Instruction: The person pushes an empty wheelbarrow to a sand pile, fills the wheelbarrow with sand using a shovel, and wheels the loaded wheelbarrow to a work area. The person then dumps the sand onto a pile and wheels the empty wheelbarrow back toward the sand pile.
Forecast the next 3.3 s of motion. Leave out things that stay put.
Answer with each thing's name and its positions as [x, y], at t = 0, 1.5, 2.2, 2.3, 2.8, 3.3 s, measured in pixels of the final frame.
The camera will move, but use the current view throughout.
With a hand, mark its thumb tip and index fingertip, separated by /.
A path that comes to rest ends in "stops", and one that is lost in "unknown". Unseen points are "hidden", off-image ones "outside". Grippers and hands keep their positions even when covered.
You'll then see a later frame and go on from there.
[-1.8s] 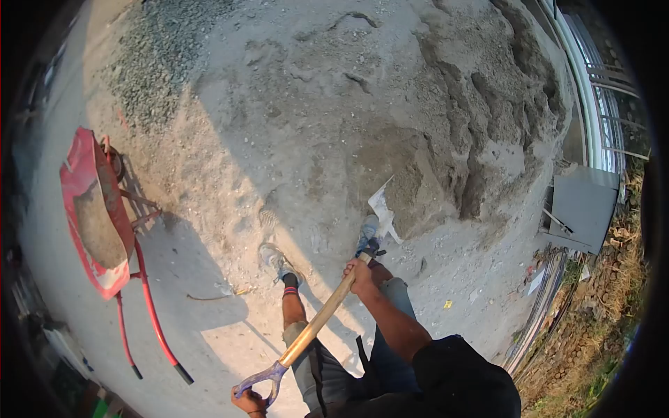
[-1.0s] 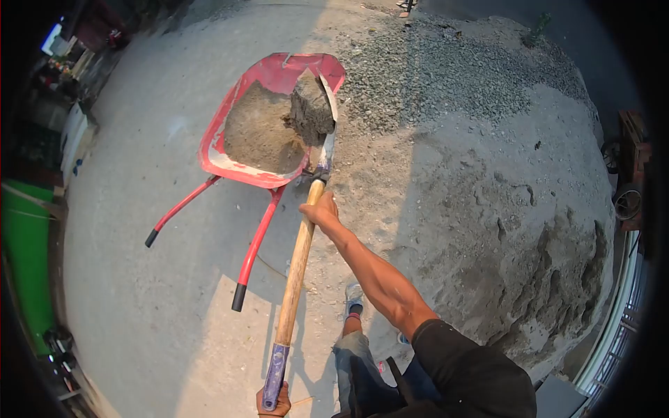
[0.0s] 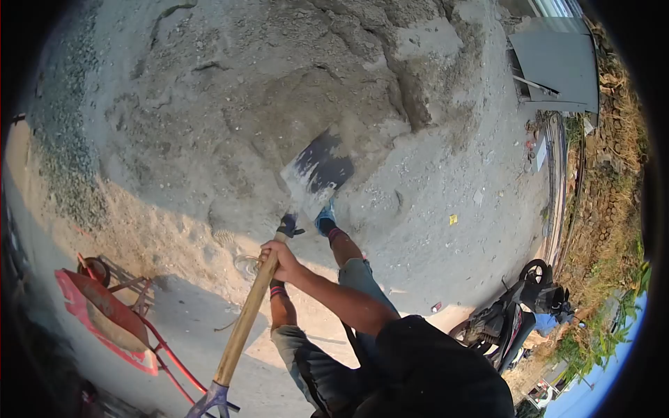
wooden-shafted shovel with purple grip: [277, 246] [162, 361] [222, 344] [234, 336] [252, 328] hidden
left hand: [196, 415]/[194, 415] [310, 411]/[310, 412] outside outside outside unknown
right hand: [263, 244]/[270, 249] [169, 377]/[164, 364] [205, 330]/[209, 327] [221, 300]/[225, 300] [246, 312]/[249, 311] unknown

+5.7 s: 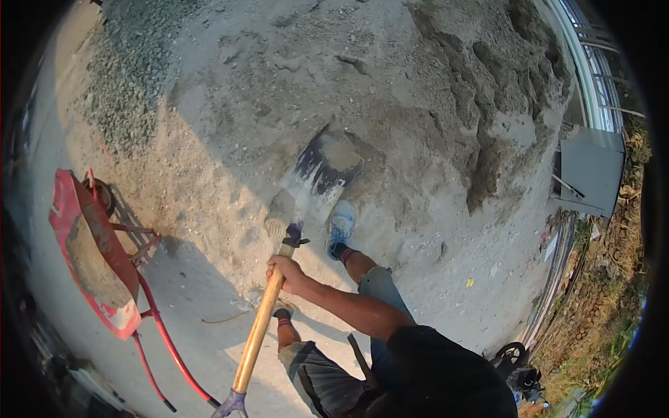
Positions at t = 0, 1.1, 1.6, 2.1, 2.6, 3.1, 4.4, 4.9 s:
wooden-shafted shovel with purple grip: [284, 256] [262, 318] [143, 357] [206, 296] [297, 215] [373, 155] [147, 350] [203, 341]
left hand: [227, 392]/[227, 394] outside outside unknown
right hand: [296, 230]/[299, 233] [252, 321]/[255, 320] [145, 344]/[144, 331] unknown

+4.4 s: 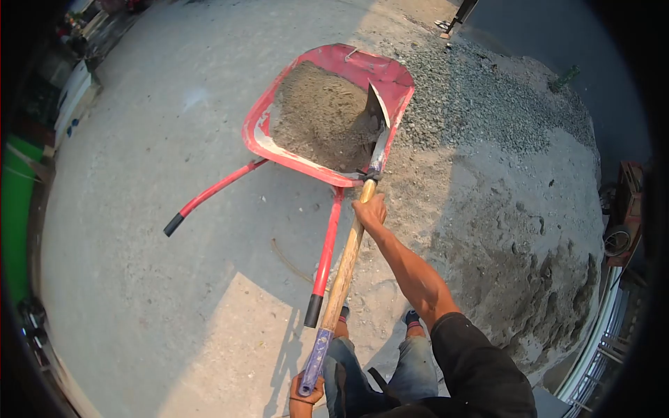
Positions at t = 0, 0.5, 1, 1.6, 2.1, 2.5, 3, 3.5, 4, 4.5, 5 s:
wooden-shafted shovel with purple grip: [362, 207] [388, 264] [456, 295] [456, 330] [420, 313] [364, 232] [386, 250] [403, 282] [476, 277] [440, 319] [394, 238]
left hand: [305, 372]/[307, 371] [229, 386]/[233, 384] [413, 292]/[405, 295] [408, 327]/[404, 330] [283, 389]/[280, 389] [292, 398]/[290, 401] [281, 397]/[283, 399] [321, 360]/[320, 366] [431, 288]/[432, 290] [331, 384]/[331, 383] [302, 391]/[299, 391]
right hand: [357, 204]/[377, 199] [388, 259]/[385, 261] [452, 288]/[450, 291] [449, 326]/[449, 327] [418, 306]/[420, 308] [354, 243]/[369, 241] [378, 253]/[383, 251] [403, 279]/[401, 282] [467, 273]/[468, 274] [437, 310]/[439, 312] [380, 245]/[383, 244]

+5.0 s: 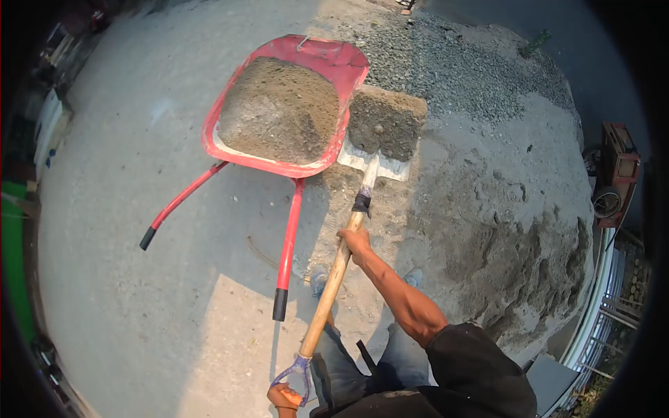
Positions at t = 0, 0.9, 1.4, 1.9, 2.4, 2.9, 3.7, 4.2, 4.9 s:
wooden-shafted shovel with purple grip: [353, 224] [421, 275] [466, 312] [439, 226] [493, 223] [463, 244] [361, 171] [425, 183] [502, 198]
left hand: [285, 384]/[283, 385] [279, 371]/[273, 369] [333, 339]/[328, 337] [414, 259]/[412, 261] [468, 271]/[466, 275] [394, 336]/[390, 335] [382, 373]/[373, 377] [370, 324]/[368, 329] [468, 230]/[468, 233]
right hand: [339, 233]/[343, 231] [413, 267]/[413, 270] [465, 302]/[465, 306] [446, 216]/[446, 219] [486, 217]/[485, 220] [458, 235]/[459, 238] [359, 177]/[374, 170] [424, 179]/[424, 180] [495, 191]/[497, 193]

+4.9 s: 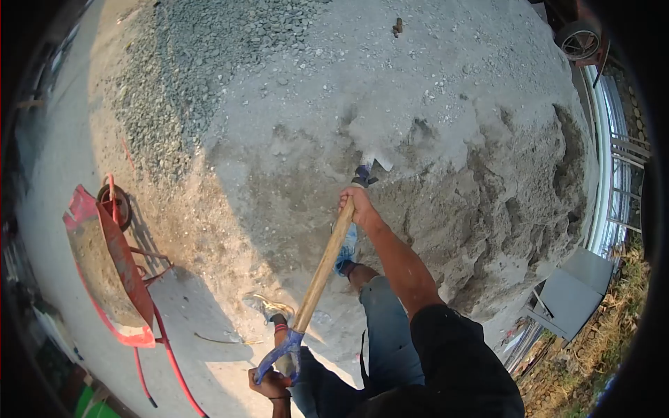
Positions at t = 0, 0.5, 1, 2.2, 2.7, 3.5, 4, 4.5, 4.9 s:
wooden-shafted shovel with purple grip: [347, 212] [322, 277] [231, 348] hidden [398, 64] [368, 100] [308, 185] [244, 287] [249, 285]
left hand: [263, 365]/[263, 370] [266, 397]/[265, 400] outside unknown
right hand: [340, 189]/[344, 192] [326, 240]/[328, 244] [215, 360]/[218, 360] unknown

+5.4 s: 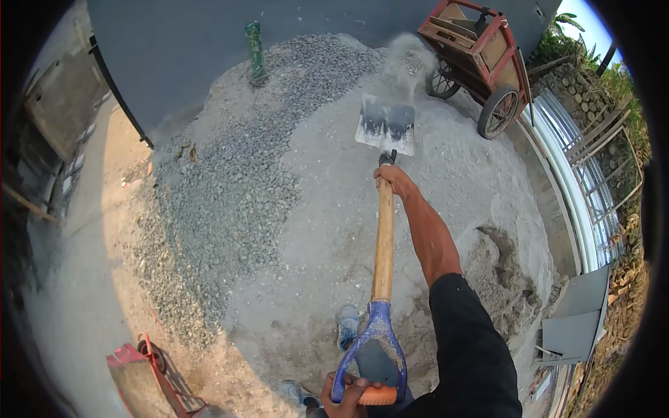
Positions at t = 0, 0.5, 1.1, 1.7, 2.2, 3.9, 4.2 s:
wooden-shafted shovel with purple grip: [386, 199] [312, 373] outside [352, 332] [294, 414] outside outside
left hand: [348, 386]/[345, 387] outside outside outside outside unknown
right hand: [373, 177]/[375, 177] [305, 362]/[308, 363] outside [359, 315]/[362, 316] [296, 388]/[298, 391] [279, 407]/[277, 411] outside

